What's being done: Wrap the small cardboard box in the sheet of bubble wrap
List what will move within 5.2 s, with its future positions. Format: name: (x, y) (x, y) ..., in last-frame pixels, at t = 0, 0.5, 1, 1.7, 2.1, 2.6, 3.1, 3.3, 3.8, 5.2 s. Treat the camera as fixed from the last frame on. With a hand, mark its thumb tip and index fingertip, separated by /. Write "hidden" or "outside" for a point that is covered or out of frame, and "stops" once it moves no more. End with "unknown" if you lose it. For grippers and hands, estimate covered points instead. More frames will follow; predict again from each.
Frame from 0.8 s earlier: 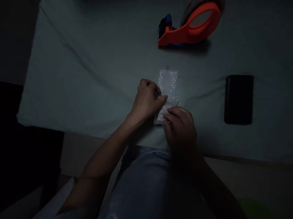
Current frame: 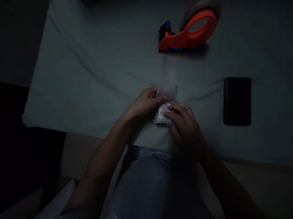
small white cardboard box with red logo: (165, 115) (165, 126) (166, 128) (166, 129) (166, 129) (163, 129) (164, 130) (165, 127) (159, 112) (169, 118)
clear bubble wrap sheet: (166, 100) (165, 114) (166, 119) (164, 121) (165, 126) (162, 127) (162, 127) (165, 124) (160, 111) (173, 116)
left hand: (167, 98)/(166, 99) (166, 107)/(167, 115) (168, 107)/(177, 115) (161, 113)/(166, 118) (171, 136)/(171, 120) (169, 134)/(170, 123) (169, 132)/(171, 114) (171, 131)/(170, 110) (162, 122)/(161, 98) (165, 126)/(173, 107)
right hand: (173, 122)/(163, 116) (163, 134)/(162, 117) (173, 137)/(167, 128) (165, 135)/(168, 116) (174, 132)/(180, 112) (170, 133)/(166, 133) (175, 139)/(174, 126) (181, 134)/(187, 115) (181, 127)/(181, 115) (194, 105)/(190, 106)

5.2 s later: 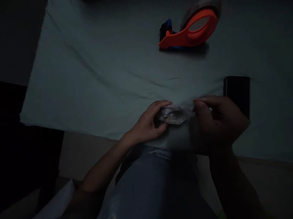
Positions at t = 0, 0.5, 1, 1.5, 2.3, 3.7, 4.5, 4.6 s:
small white cardboard box with red logo: (170, 116) (168, 116) (167, 121) (167, 121) (167, 121) (210, 115) (167, 110) (167, 110)
clear bubble wrap sheet: (174, 114) (168, 100) (166, 108) (168, 99) (173, 108) (169, 103) stops
left hand: (166, 124)/(174, 104) (165, 114)/(165, 105) (145, 119)/(147, 106) (150, 112)/(152, 99) (142, 139)/(145, 139) (166, 144)/(172, 139) (171, 144)/(180, 135) (170, 144)/(179, 135)
right hand: (195, 103)/(192, 103) (174, 113)/(177, 107) (188, 122)/(194, 107) (195, 121)/(187, 106) (188, 144)/(186, 141) (209, 124)/(219, 106) (171, 116)/(165, 104) (171, 118)/(167, 103)

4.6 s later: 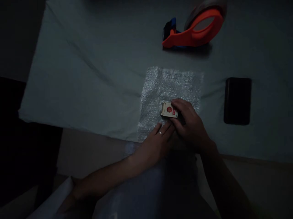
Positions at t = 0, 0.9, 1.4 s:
clear bubble wrap sheet: (170, 103) (172, 93) (169, 92)
left hand: (171, 143)/(180, 134) (166, 103)/(163, 104) (149, 104)/(143, 105)
right hand: (173, 117)/(170, 103) (186, 113)/(184, 107) (171, 118)/(165, 109)

